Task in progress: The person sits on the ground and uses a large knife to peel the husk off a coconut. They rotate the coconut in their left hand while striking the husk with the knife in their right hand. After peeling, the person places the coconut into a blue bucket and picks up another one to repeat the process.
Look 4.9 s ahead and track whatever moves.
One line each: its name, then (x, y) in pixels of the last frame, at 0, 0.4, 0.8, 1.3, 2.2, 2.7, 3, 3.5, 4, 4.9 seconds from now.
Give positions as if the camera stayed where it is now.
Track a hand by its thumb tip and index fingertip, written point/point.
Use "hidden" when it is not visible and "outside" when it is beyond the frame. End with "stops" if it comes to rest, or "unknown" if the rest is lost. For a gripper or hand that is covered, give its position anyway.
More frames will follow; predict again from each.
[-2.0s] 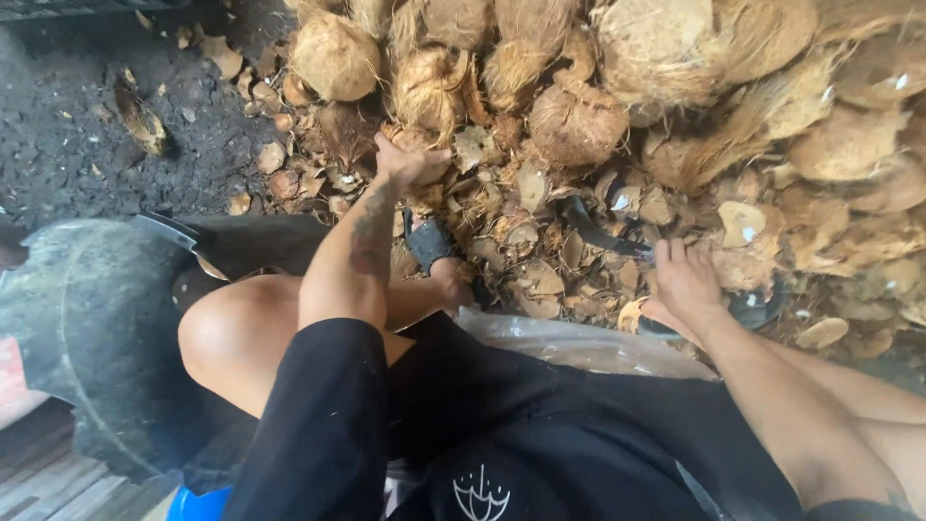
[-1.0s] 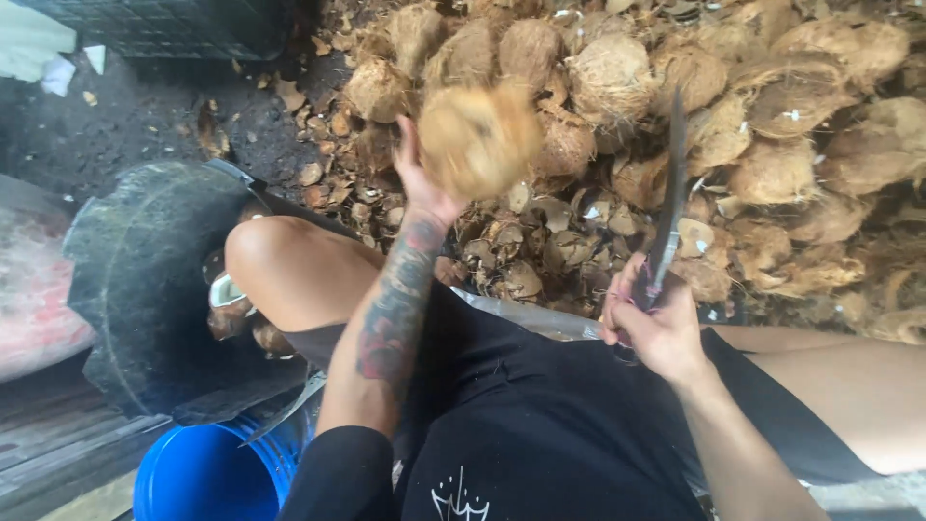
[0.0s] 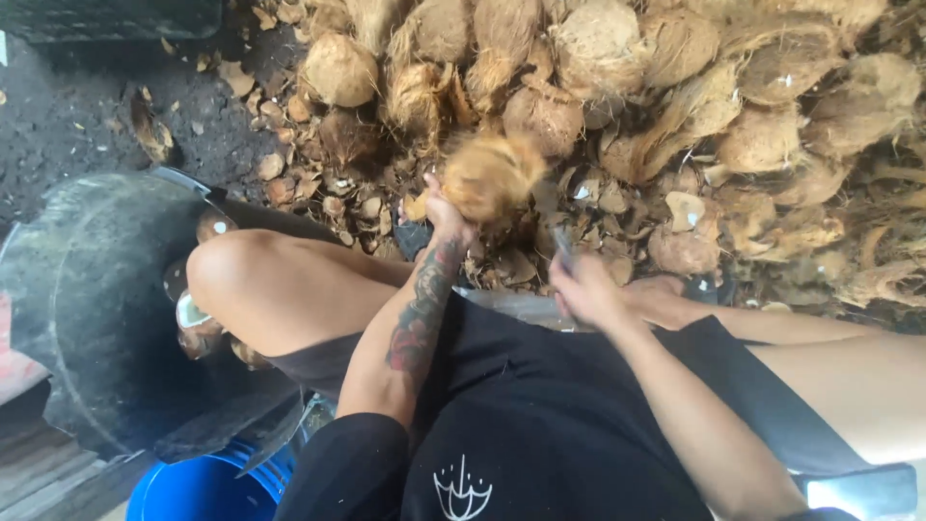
brown coconut: (489, 178) (487, 169) (477, 167) (485, 170) (524, 248) (536, 241) (517, 215) (522, 209) (566, 246) (524, 178)
large curved knife: (563, 249) (576, 229) (553, 238) (569, 207) (603, 238) stops
torn strip of coconut husk: hidden hidden hidden hidden hidden (600, 212) (840, 140) hidden hidden hidden
tuft of coconut husk fibre: hidden hidden hidden hidden hidden hidden hidden (599, 177) (620, 202) outside
left hand: (423, 182)/(461, 178) (416, 162)/(451, 154) (406, 169)/(441, 157) (435, 140)/(473, 142) (522, 181)/(537, 193) (539, 241)/(570, 195) (489, 178)/(522, 176) (516, 158)/(544, 176) (593, 248)/(632, 179) (496, 156)/(531, 129)
right hand: (552, 283)/(557, 296) (565, 302)/(569, 302) (546, 279)/(555, 298) (587, 264)/(594, 247) (546, 158)/(525, 190) (697, 112)/(638, 149) (847, 217)/(834, 197) (534, 153)/(530, 197) (843, 74)/(714, 175) (922, 272)/outside

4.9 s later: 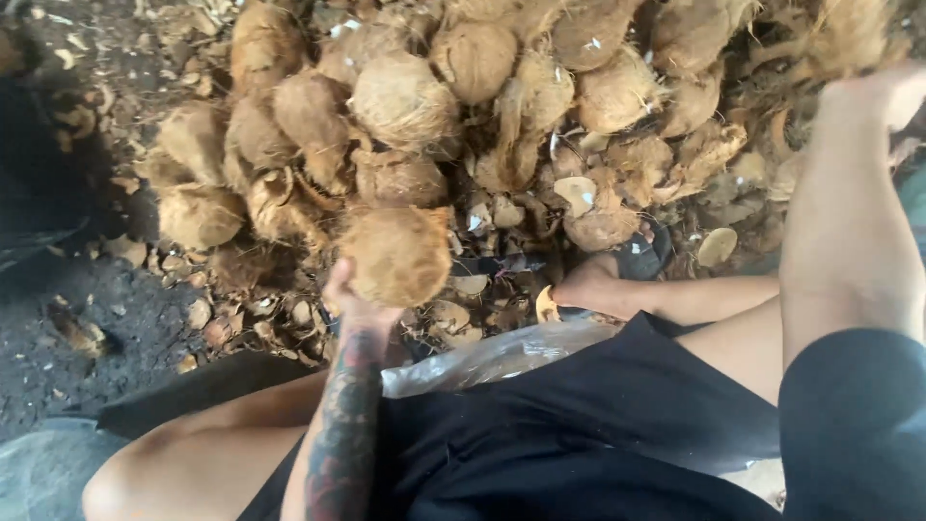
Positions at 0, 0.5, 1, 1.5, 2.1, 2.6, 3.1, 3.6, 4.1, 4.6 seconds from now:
brown coconut: (394, 256) (336, 258) (356, 262) (361, 258) (386, 275) (391, 271) (378, 261) (374, 260) (364, 274) (375, 275)
large curved knife: (485, 266) (485, 266) (462, 272) (347, 422) (372, 432) (392, 414) (387, 395) (404, 381) (450, 371) (396, 395)
left hand: (350, 255)/(380, 203) (304, 235)/(327, 230) (286, 258)/(336, 224) (304, 254)/(349, 227) (339, 258)/(378, 243) (347, 253)/(386, 243) (326, 251)/(372, 236) (324, 257)/(371, 235) (307, 268)/(346, 241) (335, 261)/(369, 246)
right hand: (844, 145)/(850, 100) (730, 71)/(701, 75) (518, 284)/(501, 248) (485, 361)/(491, 361) (468, 414)/(470, 417) (466, 401)/(468, 409) (466, 388)/(485, 421) (475, 371)/(485, 388) (482, 351)/(489, 357) (476, 363)/(483, 371)

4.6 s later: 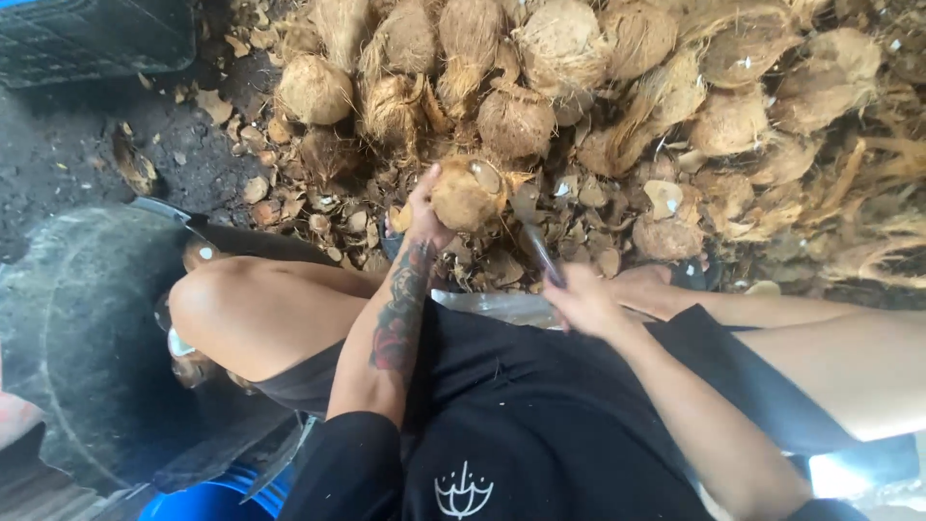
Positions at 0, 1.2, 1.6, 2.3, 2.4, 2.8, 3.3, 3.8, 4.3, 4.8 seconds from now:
brown coconut: (467, 194) (483, 195) (472, 190) (477, 177) (478, 193) (467, 175) (466, 175) (462, 186) (467, 193) (467, 200)
large curved knife: (538, 249) (619, 245) (565, 272) (595, 242) (674, 217) (565, 260) (561, 273) (547, 270) (553, 236) (750, 346)
left hand: (443, 165)/(470, 167) (454, 160)/(475, 159) (436, 145)/(470, 149) (438, 150)/(468, 147) (457, 158)/(478, 158) (430, 146)/(461, 141) (431, 159)/(461, 154) (447, 168)/(460, 162) (438, 166)/(469, 169) (437, 166)/(467, 167)
right hand: (547, 293)/(552, 301) (570, 372)/(578, 388) (563, 302)/(565, 318) (571, 291)/(573, 306) (583, 299)/(589, 317) (552, 293)/(562, 310) (543, 289)/(551, 311) (541, 295)/(549, 306) (548, 291)/(550, 303) (555, 296)/(558, 303)

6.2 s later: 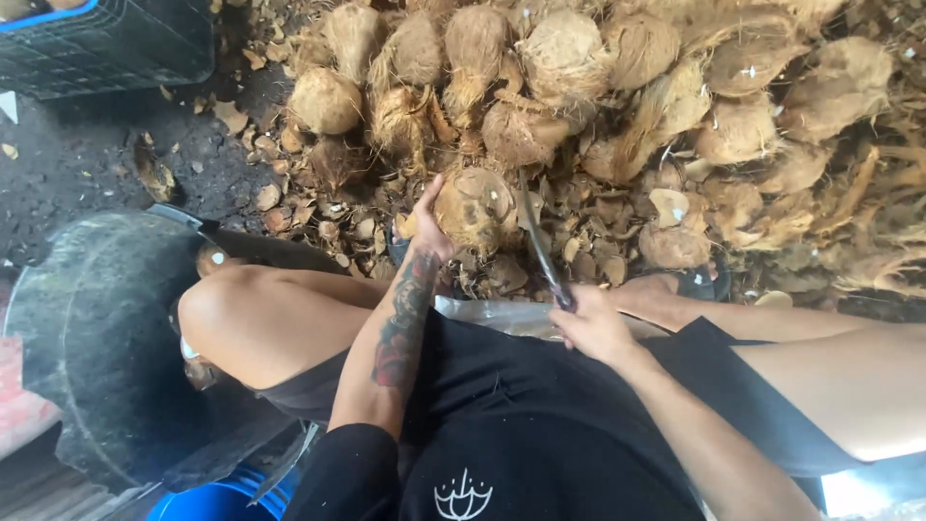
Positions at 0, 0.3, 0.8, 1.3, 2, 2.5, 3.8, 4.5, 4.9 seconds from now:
brown coconut: (475, 207) (471, 211) (476, 203) (479, 210) (476, 203) (474, 177) (480, 195) (474, 192) (473, 194)
large curved knife: (538, 243) (751, 386) (790, 353) (643, 212) (786, 327) (651, 204) (570, 243) (554, 257) (550, 239)
left hand: (441, 175)/(473, 176) (447, 169)/(481, 169) (444, 171)/(475, 174) (451, 174)/(482, 178) (454, 174)/(475, 179) (444, 150)/(469, 149) (449, 170)/(482, 174) (437, 163)/(477, 165) (447, 177)/(470, 175)
right hand: (555, 312)/(559, 322) (569, 318)/(568, 309) (585, 327)/(588, 338) (559, 287)/(566, 301) (595, 308)/(586, 317) (569, 301)/(573, 300) (563, 299)/(565, 309) (550, 301)/(557, 320) (566, 318)/(569, 330)

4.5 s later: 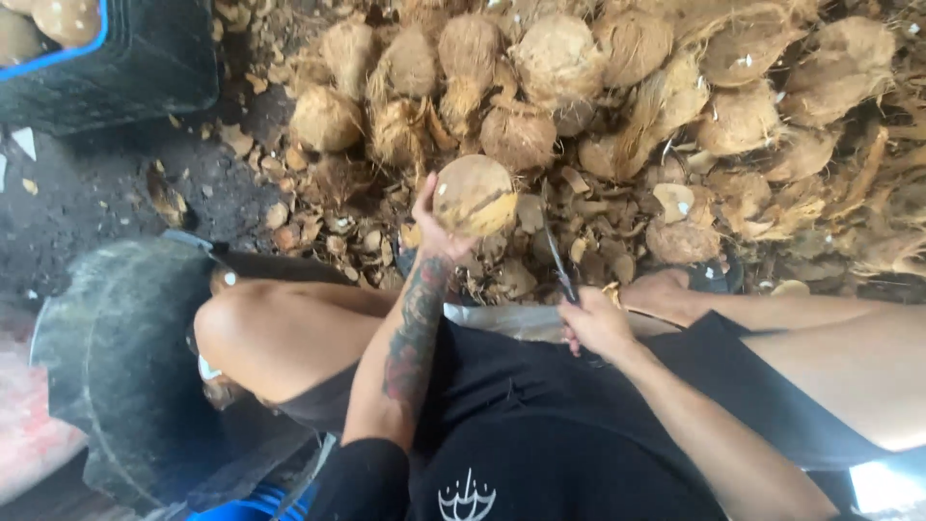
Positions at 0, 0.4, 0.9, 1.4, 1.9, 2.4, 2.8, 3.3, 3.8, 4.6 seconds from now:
brown coconut: (475, 197) (474, 199) (492, 214) (492, 207) (482, 205) (487, 194) (484, 210) (495, 209) (485, 222) (484, 196)
large curved knife: (557, 258) (552, 240) (603, 283) (812, 350) (684, 220) (613, 219) (587, 287) (587, 287) (580, 290) (606, 202)
left hand: (436, 171)/(476, 170) (446, 184)/(469, 180) (470, 181)/(490, 185) (469, 170)/(493, 179) (461, 173)/(477, 173) (461, 167)/(480, 169) (465, 173)/(487, 172) (472, 194)/(492, 167) (468, 177)/(489, 187) (442, 165)/(481, 162)
right hand: (556, 302)/(564, 321) (573, 318)/(576, 330) (589, 296)/(583, 275) (586, 306)/(588, 318) (570, 285)/(579, 318) (572, 295)/(581, 324) (581, 305)/(593, 335) (571, 308)/(588, 328) (582, 316)/(589, 326) (581, 295)/(592, 287)

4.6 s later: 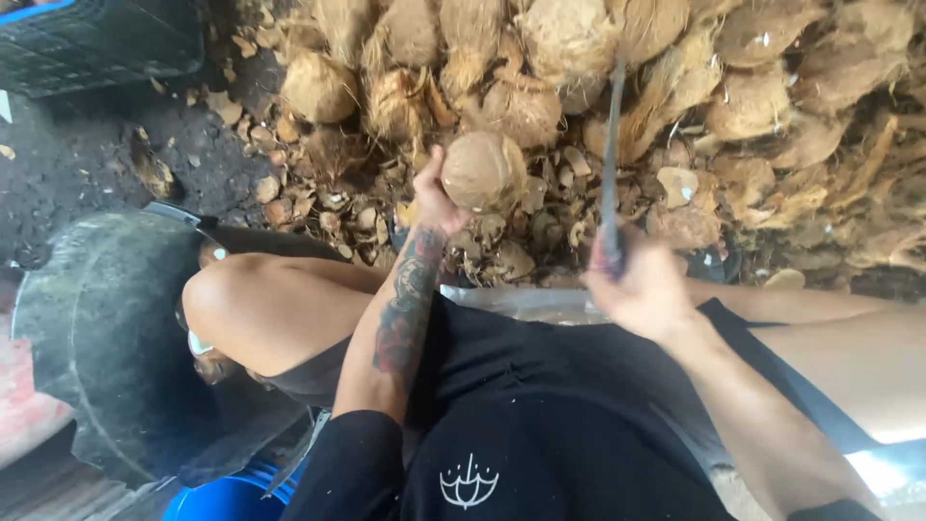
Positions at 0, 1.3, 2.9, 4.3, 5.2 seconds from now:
brown coconut: (483, 172) (491, 175) (478, 176) (495, 195) (501, 194)
large curved knife: (611, 181) (636, 170) (536, 232) (574, 193) (638, 353)
left hand: (440, 138)/(480, 136) (444, 151)/(482, 142) (452, 144)/(478, 140) (472, 157)/(501, 162) (481, 155)/(502, 165)
right hand: (581, 277)/(593, 269) (585, 257)/(594, 248) (561, 272)/(563, 293) (561, 288)/(568, 288) (570, 291)/(577, 307)

